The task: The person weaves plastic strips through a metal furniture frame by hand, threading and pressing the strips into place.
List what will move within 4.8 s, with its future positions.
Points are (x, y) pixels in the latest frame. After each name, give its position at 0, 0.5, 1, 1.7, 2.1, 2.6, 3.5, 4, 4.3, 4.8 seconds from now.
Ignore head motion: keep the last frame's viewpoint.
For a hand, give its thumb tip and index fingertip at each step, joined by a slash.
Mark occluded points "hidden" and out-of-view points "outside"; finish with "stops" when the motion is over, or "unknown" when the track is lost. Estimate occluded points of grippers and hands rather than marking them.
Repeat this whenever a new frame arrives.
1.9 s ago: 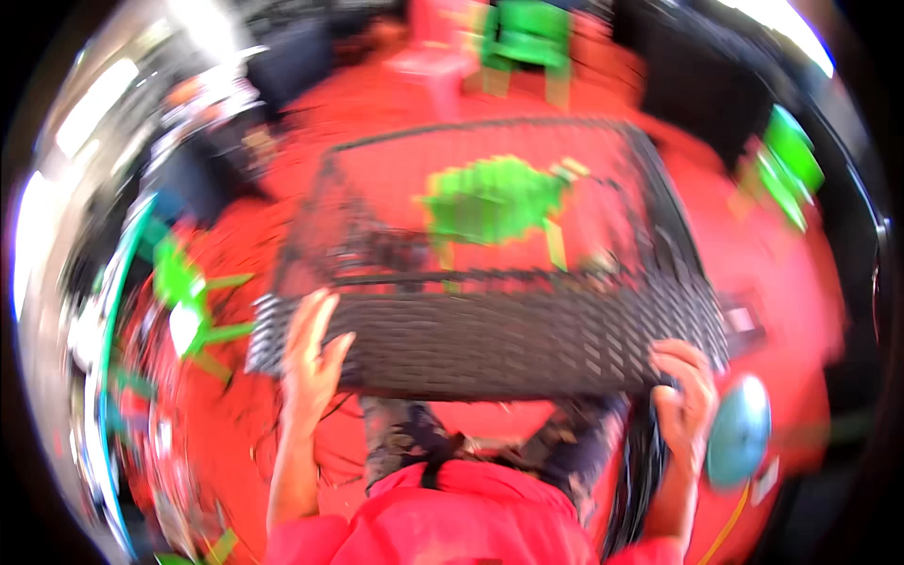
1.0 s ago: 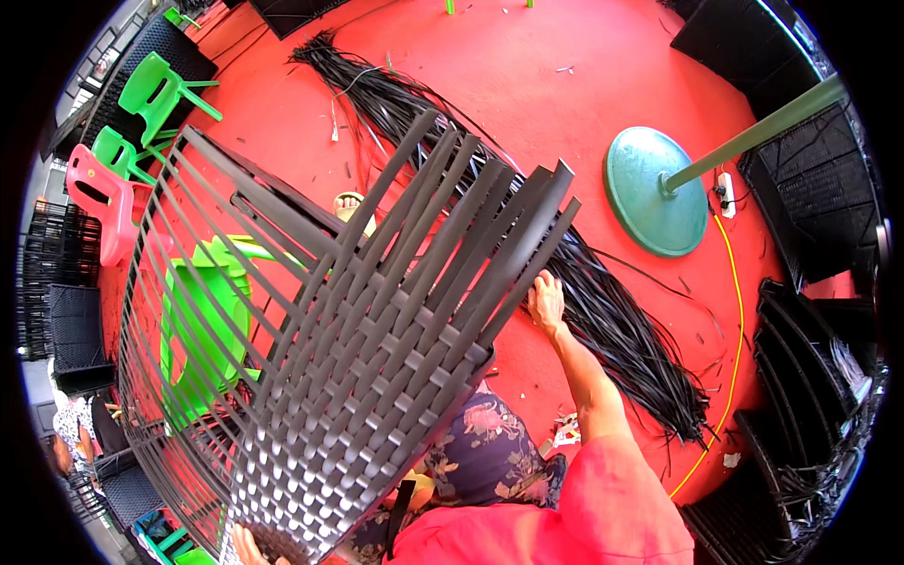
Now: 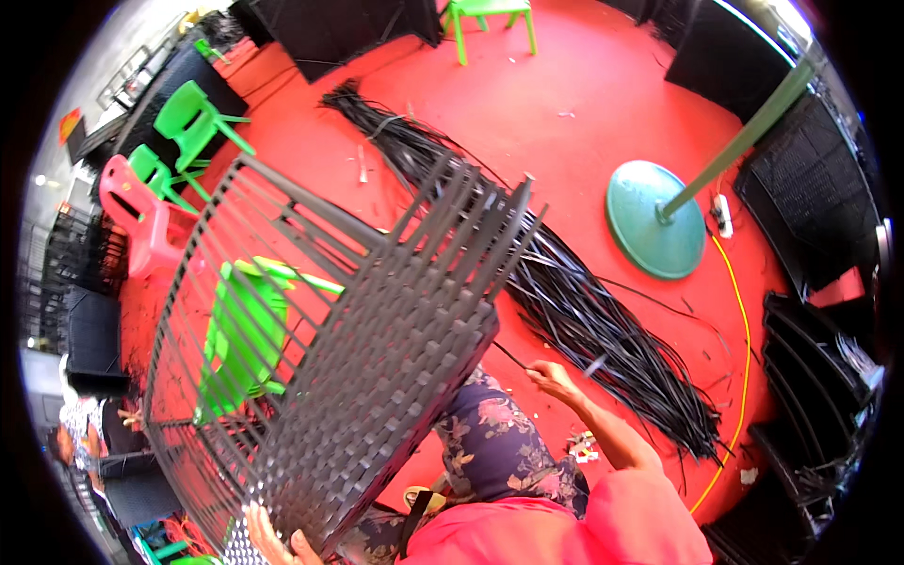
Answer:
partly woven metal furniture frame: (318, 346) (306, 386) (306, 386) (306, 386) (306, 386) (306, 386) (307, 375) (314, 361) (313, 359) (298, 369)
single black plastic strip: (514, 360) (517, 433) (552, 428) (542, 443) (603, 421) (616, 322) (377, 208) (387, 215) (378, 219) (313, 291)
left hand: (291, 531)/(258, 508) (465, 501)/(462, 468) (507, 458)/(538, 465) (564, 468)/(550, 470) (578, 485)/(561, 479) (577, 477)/(561, 470) (339, 341)/(336, 328) (366, 261)/(355, 252) (362, 253)/(345, 242) (322, 287)/(324, 300)
right hand: (528, 369)/(529, 369) (531, 444)/(524, 445) (627, 460)/(624, 460) (547, 427)/(524, 424) (646, 293)/(624, 287) (581, 5)/(531, 8) (419, 169)/(424, 169) (391, 192)/(423, 189) (396, 192)/(413, 179) (215, 262)/(213, 231)

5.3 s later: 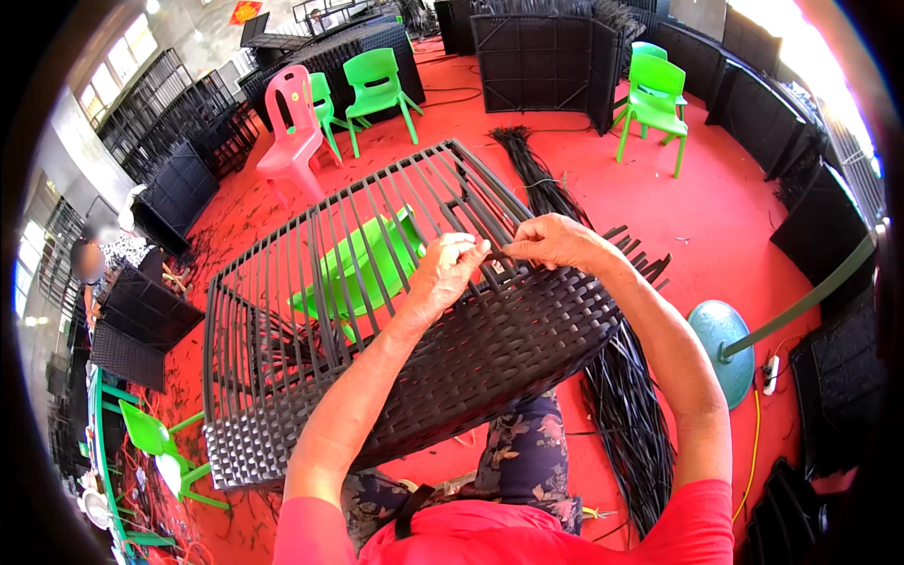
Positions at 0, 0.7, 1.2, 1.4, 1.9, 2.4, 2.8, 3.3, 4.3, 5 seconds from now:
partly woven metal furniture frame: (407, 318) (407, 318) (381, 328) (369, 335) (343, 348) stops
single black plastic strip: (499, 254) (496, 259) (485, 278) (483, 275) (442, 276) (452, 281) (412, 290) (422, 302) (389, 320) (351, 329)
left hand: (487, 251)/(480, 261) (483, 261)/(476, 270) (469, 281)/(466, 275) (475, 283)/(472, 277) (431, 292)/(431, 289) (434, 292)/(428, 286) (403, 306)/(399, 300) (413, 312)/(411, 300) (380, 330)/(381, 323) (339, 344)/(336, 334)
right hand: (507, 249)/(520, 257) (507, 251)/(508, 241) (493, 266)/(508, 269) (490, 267)/(502, 267) (458, 277)/(462, 281) (462, 273)/(464, 261) (428, 292)/(437, 292) (430, 302)/(442, 296) (394, 313)/(406, 312) (354, 329)/(372, 331)

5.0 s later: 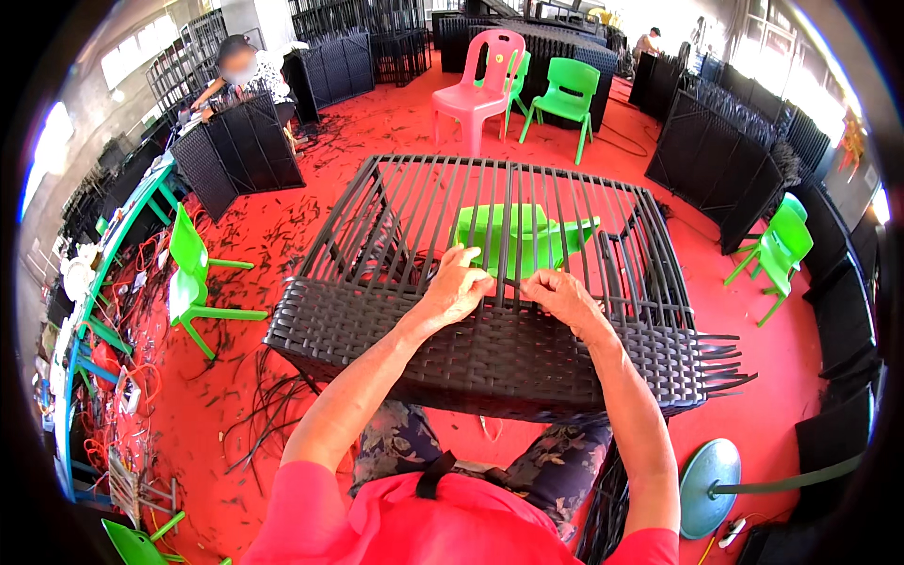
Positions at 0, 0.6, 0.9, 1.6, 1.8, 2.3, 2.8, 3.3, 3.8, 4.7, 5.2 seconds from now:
partly woven metal furniture frame: (494, 294) (496, 292) (493, 292) (478, 295) (478, 294) (472, 294) (472, 294) (464, 285) (453, 288) stops
single black plastic strip: (510, 282) (499, 287) (504, 283) (478, 281) (474, 280) (453, 276) (431, 275) (444, 281) (405, 259) (400, 267) (373, 265)
left hand: (487, 287)/(485, 278) (485, 297)/(492, 277) (485, 283)/(478, 281) (458, 288)/(458, 280) (461, 292)/(462, 282) (423, 265)/(409, 267) (422, 270)/(411, 271) (427, 287)/(431, 274) (389, 244)/(387, 245) (384, 266)/(383, 266) (349, 260)/(356, 260)
right hand: (522, 284)/(530, 295) (509, 291)/(514, 293) (522, 280)/(522, 274) (489, 273)/(497, 286) (482, 277)/(494, 286) (496, 267)/(501, 263) (436, 269)/(447, 277) (449, 273)/(465, 285) (424, 259)/(430, 267) (415, 262)/(423, 267) (383, 261)/(395, 275)

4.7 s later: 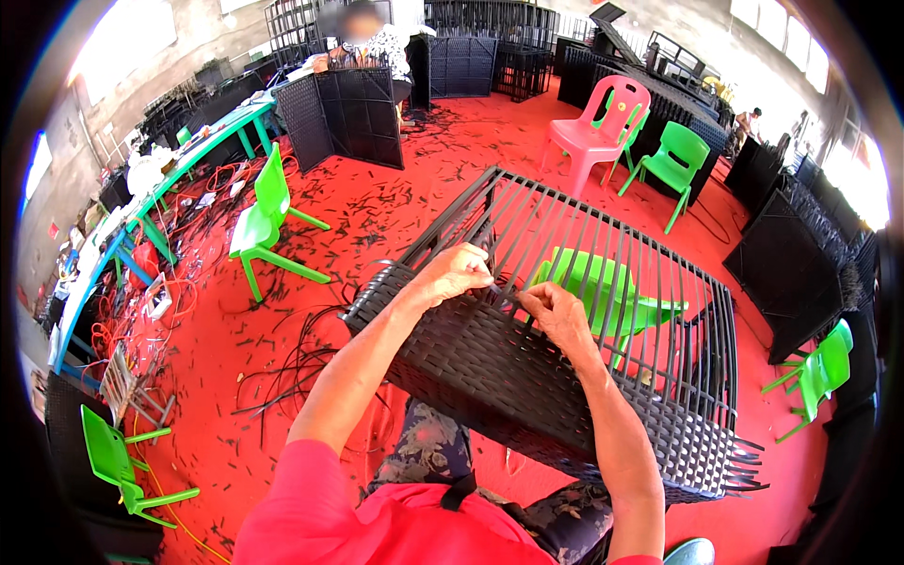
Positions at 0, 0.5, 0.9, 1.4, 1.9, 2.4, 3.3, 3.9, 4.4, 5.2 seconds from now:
partly woven metal furniture frame: (554, 332) (554, 332) (548, 332) (545, 327) (543, 328) (538, 325) (538, 325) (539, 320) (536, 325) (534, 337)
single black plastic strip: (506, 292) (480, 281) (479, 287) (444, 252) (456, 277) (433, 252) (423, 258) (417, 265) (411, 268) (388, 244)
left hand: (490, 286)/(486, 285) (457, 268)/(462, 270) (461, 283)/(465, 282) (432, 237)/(436, 241) (446, 265)/(437, 270) (415, 228)/(416, 234) (409, 253)/(402, 250) (401, 258)/(400, 229) (394, 253)/(389, 232) (356, 226)/(359, 229)
right hand: (524, 294)/(527, 300) (493, 282)/(500, 299) (487, 288)/(493, 294) (458, 261)/(455, 268) (462, 274)/(467, 285) (453, 249)/(450, 251) (435, 255)/(438, 252) (428, 265)/(435, 260) (421, 265)/(429, 263) (539, 338)/(547, 309)

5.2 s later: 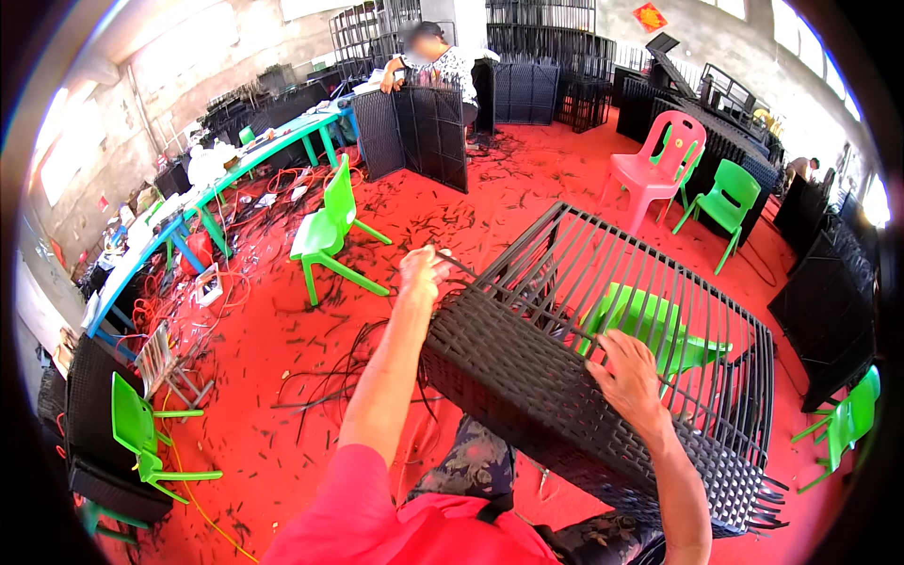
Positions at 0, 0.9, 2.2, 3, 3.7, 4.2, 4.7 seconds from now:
partly woven metal furniture frame: (590, 367) (595, 362) (597, 366) (601, 363) (657, 390) (666, 402) (624, 370)
single black plastic strip: (458, 266) (435, 248) (455, 280) (422, 236) (455, 272) (394, 242) (434, 268)
left hand: (429, 245)/(430, 248) (472, 267)/(474, 276) (441, 259)/(454, 282) (357, 163)/(375, 185) (432, 243)/(435, 247) (336, 205)/(344, 206) (385, 233)/(394, 242)
right hand: (596, 368)/(606, 341) (626, 387)/(641, 361) (623, 387)/(640, 362) (620, 388)/(638, 364) (612, 379)/(635, 358) (609, 380)/(632, 362) (623, 385)/(642, 365)

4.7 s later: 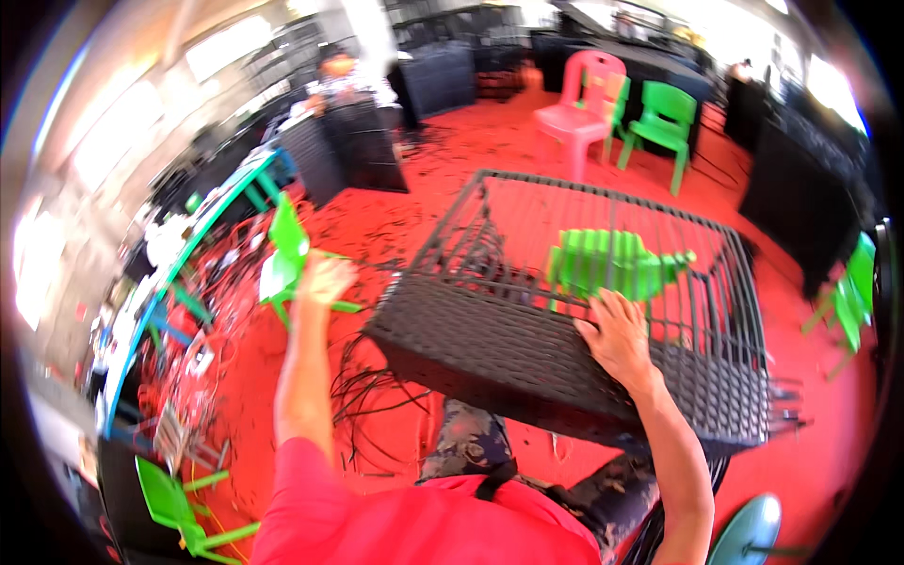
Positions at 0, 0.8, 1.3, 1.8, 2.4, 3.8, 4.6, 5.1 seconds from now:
partly woven metal furniture frame: (579, 311) (557, 311) (554, 311) (632, 332) (599, 323) (628, 326) (634, 326) (639, 323)
single black plastic strip: (381, 270) (407, 274) (407, 260) (598, 325) (597, 327) (627, 331) (633, 332) (667, 331)
left hand: (326, 252)/(339, 258) (399, 266)/(397, 280) (389, 259)/(398, 255) (379, 249)/(380, 256) (385, 250)/(390, 252) (376, 256)/(377, 262) (383, 268)/(366, 282) (655, 350)/(650, 313)
right hand: (580, 325)/(595, 300) (586, 325)/(601, 302) (585, 325)/(601, 301) (595, 313)/(612, 295) (780, 449)/(773, 441) (795, 366)/(790, 344) (795, 367)/(788, 346) (793, 372)/(786, 351)

